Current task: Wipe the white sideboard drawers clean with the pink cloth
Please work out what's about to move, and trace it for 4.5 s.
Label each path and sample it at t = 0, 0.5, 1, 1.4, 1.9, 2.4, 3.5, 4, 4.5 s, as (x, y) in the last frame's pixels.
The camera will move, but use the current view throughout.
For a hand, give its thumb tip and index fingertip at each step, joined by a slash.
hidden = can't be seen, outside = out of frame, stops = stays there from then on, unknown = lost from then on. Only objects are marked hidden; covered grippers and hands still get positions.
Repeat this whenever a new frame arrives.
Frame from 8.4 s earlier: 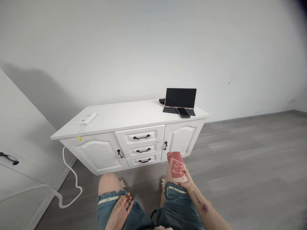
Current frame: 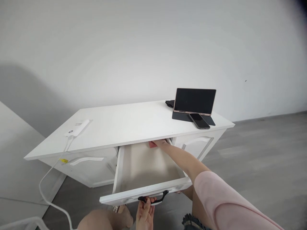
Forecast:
pink patterned cloth: hidden hidden (158, 173) (181, 174) (133, 180) (127, 190) (174, 184) (164, 187) (150, 191)
white drawer with black handle: (150, 189) (152, 193) (152, 193) (151, 186) (151, 182) (152, 182) (150, 182) (150, 187) (150, 187)
left hand: (148, 199)/(146, 200) (149, 201)/(147, 201) (151, 200)/(148, 202) (150, 192)/(146, 196) (152, 188)/(153, 188) (150, 188)/(150, 189) (149, 191)/(147, 193) outside/(121, 225) unknown

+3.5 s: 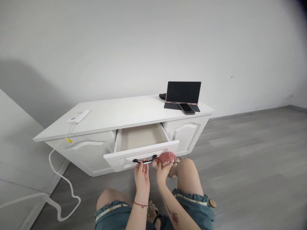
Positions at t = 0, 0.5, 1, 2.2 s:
pink patterned cloth: (164, 159) (155, 159) (143, 159) (185, 152)
white drawer with black handle: (143, 155) (142, 152) (142, 152) (141, 142)
left hand: (142, 162)/(140, 163) (126, 175)/(119, 173) unknown

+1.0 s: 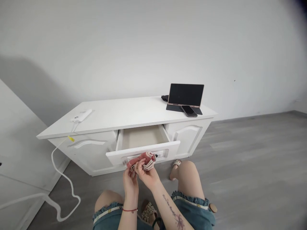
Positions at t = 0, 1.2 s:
pink patterned cloth: (144, 160) (187, 155)
white drawer with black handle: (143, 152) (143, 143)
right hand: (142, 162)/(144, 158) (188, 152)/(178, 153)

